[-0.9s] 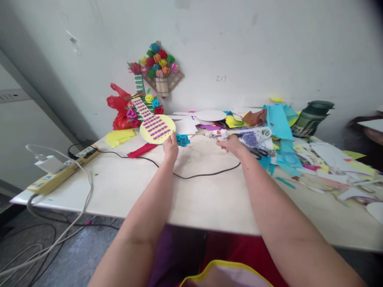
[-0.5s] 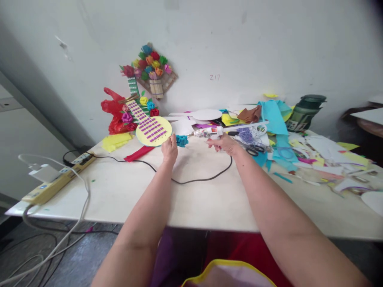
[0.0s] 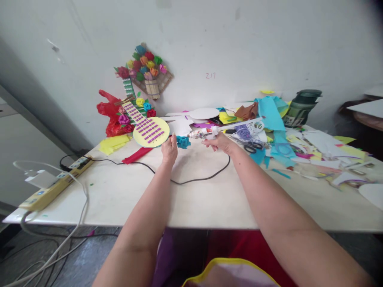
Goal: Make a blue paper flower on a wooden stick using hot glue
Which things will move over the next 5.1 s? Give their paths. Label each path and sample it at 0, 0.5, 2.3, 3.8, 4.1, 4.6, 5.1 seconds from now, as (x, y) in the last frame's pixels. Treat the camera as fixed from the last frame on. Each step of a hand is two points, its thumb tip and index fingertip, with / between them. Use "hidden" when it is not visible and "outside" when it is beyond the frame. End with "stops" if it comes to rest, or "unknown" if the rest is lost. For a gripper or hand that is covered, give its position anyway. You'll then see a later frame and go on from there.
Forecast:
blue paper flower: (183, 142) (183, 142) (175, 141) (186, 144) stops
white hot glue gun: (208, 133) (208, 134) (201, 146) (201, 150) stops
thin wooden stick: hidden hidden (188, 135) (197, 143) stops
left hand: (174, 134)/(174, 146) (174, 134)/(174, 146) (163, 131)/(168, 142) (188, 146)/(187, 143) (187, 145)/(186, 142) (187, 144)/(187, 142) (184, 142)/(183, 141)
right hand: (202, 143)/(207, 143) (202, 144)/(206, 143) (207, 150)/(202, 144) (196, 144)/(196, 145) (196, 143)/(198, 147) (198, 143)/(197, 146) (200, 144)/(199, 146)

